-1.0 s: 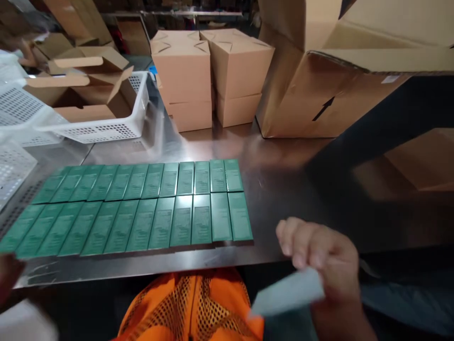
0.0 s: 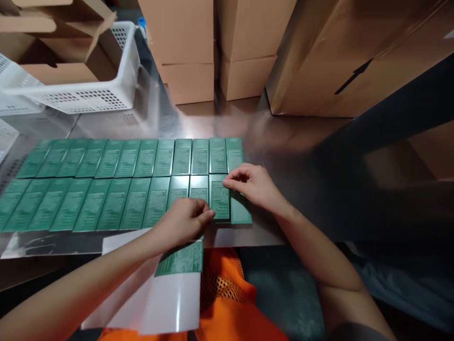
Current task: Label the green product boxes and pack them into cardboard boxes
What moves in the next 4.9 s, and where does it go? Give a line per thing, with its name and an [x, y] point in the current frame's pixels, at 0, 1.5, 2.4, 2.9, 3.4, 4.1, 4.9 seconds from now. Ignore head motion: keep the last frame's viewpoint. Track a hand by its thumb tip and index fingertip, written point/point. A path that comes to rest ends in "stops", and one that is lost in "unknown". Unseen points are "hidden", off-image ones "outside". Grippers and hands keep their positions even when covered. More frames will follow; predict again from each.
white label backing sheet: [156, 289] [191, 229] [212, 232] [218, 230] [199, 224] [230, 283] [231, 269]
green sticker label: [186, 259] [203, 195] [220, 189] [223, 187] [227, 287] [245, 202] [239, 204]
green sticker label: [165, 264] [190, 184] [208, 182] [211, 181] hidden hidden hidden
left hand: [214, 210]/[205, 222] [184, 149]/[190, 153] [198, 146]/[203, 147] [200, 146]/[205, 146] [200, 146]/[199, 155] [243, 212]/[232, 227] [237, 212]/[230, 225]
right hand: [224, 181]/[226, 182] [221, 192]/[219, 186] [232, 185]/[232, 174] [234, 183]/[235, 171] [267, 272]/[256, 278] [252, 186]/[251, 187] [244, 188]/[244, 189]

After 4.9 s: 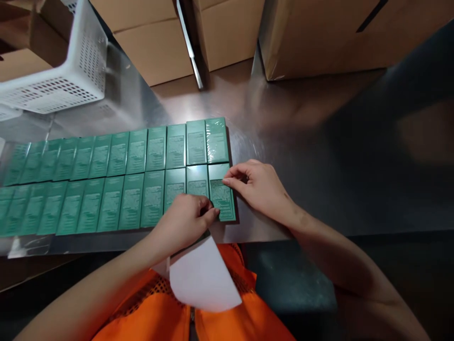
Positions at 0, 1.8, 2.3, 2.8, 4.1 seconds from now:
white label backing sheet: [202, 275] [126, 216] outside hidden hidden
green sticker label: hidden hidden hidden [202, 146] [217, 142]
left hand: [217, 208]/[207, 223] outside outside unknown

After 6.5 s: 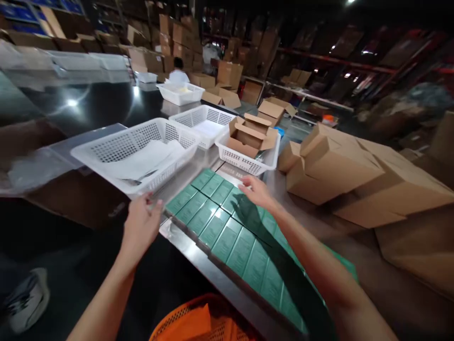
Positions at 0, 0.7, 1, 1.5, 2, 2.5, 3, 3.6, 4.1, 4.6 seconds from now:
green product box: [181, 200] [197, 209] [194, 205] [192, 200] stops
green product box: [203, 179] [217, 188] [215, 184] [198, 179] [211, 183] stops
green product box: [192, 208] [192, 208] [192, 208] [192, 208] [192, 208] [192, 208] [202, 218] [195, 207] stops
green product box: [212, 186] [212, 186] [212, 186] [212, 186] [212, 186] [212, 186] [225, 195] [218, 187] stops
green product box: [203, 218] [203, 218] [203, 218] [203, 218] [203, 218] [203, 218] [203, 218] [203, 218] [203, 218] [212, 221]
green product box: [222, 193] [222, 193] [222, 193] [222, 193] [222, 193] [222, 193] [222, 193] [222, 193] [222, 193] [234, 198]
left hand: [159, 203]/[153, 196] [192, 216]/[189, 211] [191, 218]/[188, 208] [189, 212]/[178, 201] [184, 211]/[180, 203] [186, 215]/[173, 200] [201, 232]/[196, 226] [188, 226]/[183, 218] [206, 242]/[198, 233] [205, 242]/[205, 231]
right hand: [239, 185]/[240, 181] [213, 184]/[219, 179] [216, 187]/[219, 175] [209, 189]/[200, 172] [221, 181]/[210, 179] [223, 183]/[209, 173] [228, 194]/[228, 187] [223, 190]/[225, 179] [238, 201]/[239, 191] [238, 202]/[238, 190]

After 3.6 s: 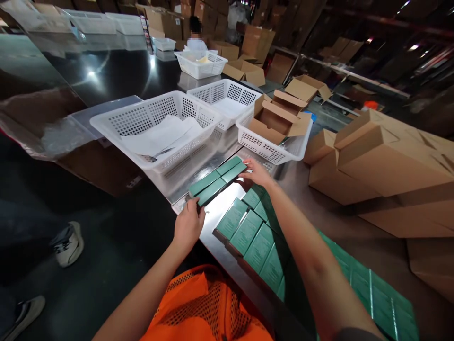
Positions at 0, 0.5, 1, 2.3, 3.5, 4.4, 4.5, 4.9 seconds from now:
green product box: [231, 219] [231, 219] [227, 208] [218, 198] stops
green product box: [253, 197] [253, 197] [250, 186] [242, 177] stops
green product box: [245, 233] [245, 233] [245, 233] [245, 230] [227, 206] stops
green product box: [265, 208] [265, 208] [265, 208] [265, 202] [249, 182] stops
green product box: [260, 249] [260, 249] [260, 249] [260, 249] [260, 249] [236, 211] [238, 214] [237, 215]
green product box: [279, 214] [279, 214] [279, 214] [279, 214] [279, 214] [265, 191] [266, 193] [259, 189]
green product box: [276, 267] [276, 267] [276, 267] [276, 267] [276, 267] [276, 267] [276, 267] [317, 286]
left hand: [201, 209]/[197, 200] [219, 227]/[211, 217] [218, 226]/[217, 216] [241, 240]/[233, 228] [242, 250]/[226, 231] [227, 227]/[224, 218] [228, 231]/[222, 216] [274, 281]/[264, 259]
right hand: [239, 177]/[242, 165] [254, 189]/[257, 180] [254, 190]/[256, 178] [264, 201]/[267, 191] [277, 201]/[278, 181] [254, 197]/[260, 180] [259, 200]/[265, 176] [295, 230]/[297, 220]

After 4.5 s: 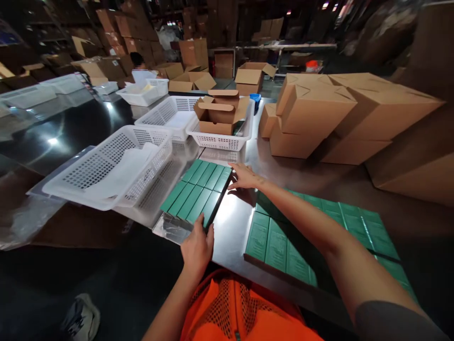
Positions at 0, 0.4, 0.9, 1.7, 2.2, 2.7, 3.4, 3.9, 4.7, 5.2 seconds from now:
green product box: [258, 237] [257, 236] [218, 210] [218, 219] stops
green product box: [265, 204] [264, 199] [231, 181] [234, 179] stops
green product box: [277, 246] [277, 246] [277, 246] [252, 227] [227, 216] [228, 222] stops
green product box: [279, 207] [279, 207] [279, 207] [261, 193] [238, 185] [248, 183] stops
green product box: [297, 258] [297, 258] [297, 258] [297, 258] [297, 258] [297, 258] [245, 232] [236, 226] stops
green product box: [301, 207] [301, 207] [301, 207] [301, 207] [301, 207] [301, 207] [252, 201] [251, 200] hidden hidden
green product box: [318, 265] [318, 265] [318, 265] [318, 265] [318, 265] [318, 265] [318, 265] [318, 265] [274, 246] [244, 227]
green product box: hidden [320, 212] [320, 212] [320, 212] [320, 212] [320, 212] [320, 212] [320, 212] [301, 216] [276, 203]
left hand: [208, 227]/[199, 217] [258, 251]/[249, 236] [218, 228]/[214, 217] [253, 247]/[249, 231] [227, 232]/[223, 218] [292, 217]/[287, 199] [263, 189]/[260, 181] [258, 188]/[253, 182] [289, 198]/[282, 191] [266, 188]/[261, 184]
right hand: [228, 187]/[226, 165] [267, 198]/[266, 189] [233, 189]/[232, 173] [263, 199]/[261, 181] [241, 197]/[242, 172] [310, 267]/[304, 228] [242, 252]/[242, 242] [226, 242]/[228, 233] [280, 266]/[276, 254] [237, 247]/[244, 239]

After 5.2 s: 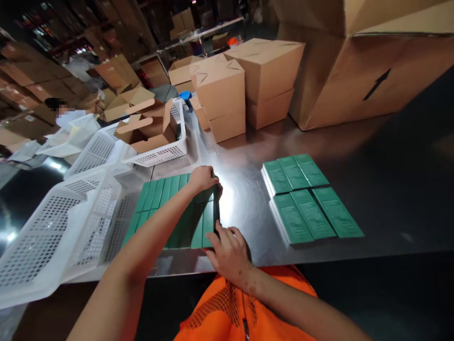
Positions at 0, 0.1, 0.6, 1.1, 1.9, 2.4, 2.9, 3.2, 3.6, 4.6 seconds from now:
green product box: [209, 193] [212, 192] [217, 181] stops
green product box: [292, 219] [292, 219] [293, 217] [220, 222] [218, 227] stops
green product box: [277, 177] [277, 177] [283, 180] [223, 191] [229, 186] stops
green product box: [314, 215] [314, 215] [314, 215] [314, 215] [314, 215] [308, 211] [236, 226] [233, 223] stops
green product box: [294, 173] [294, 173] [294, 173] [294, 173] [294, 173] [285, 177] [230, 191] stops
green product box: [338, 212] [338, 212] [338, 212] [338, 212] [338, 212] [338, 212] [338, 212] [338, 212] [338, 212] [245, 221]
green product box: [311, 170] [311, 170] [311, 170] [311, 170] [311, 170] [311, 170] [311, 170] [311, 170] [311, 170] [240, 186]
left hand: [216, 178]/[212, 176] [217, 179]/[212, 177] [276, 167]/[273, 161] [226, 178]/[222, 171] [242, 162]/[234, 150] [280, 162]/[278, 157] [235, 176]/[229, 175] [237, 175]/[229, 173] [264, 160]/[260, 152] [243, 173]/[239, 172]
right hand: [205, 247]/[208, 236] [204, 248]/[207, 235] [313, 244]/[287, 235] [227, 244]/[224, 237] [264, 247]/[250, 231] [314, 244]/[293, 233] [237, 252]/[236, 244] [230, 246]/[233, 238] [320, 246]/[298, 228] [245, 244]/[248, 233]

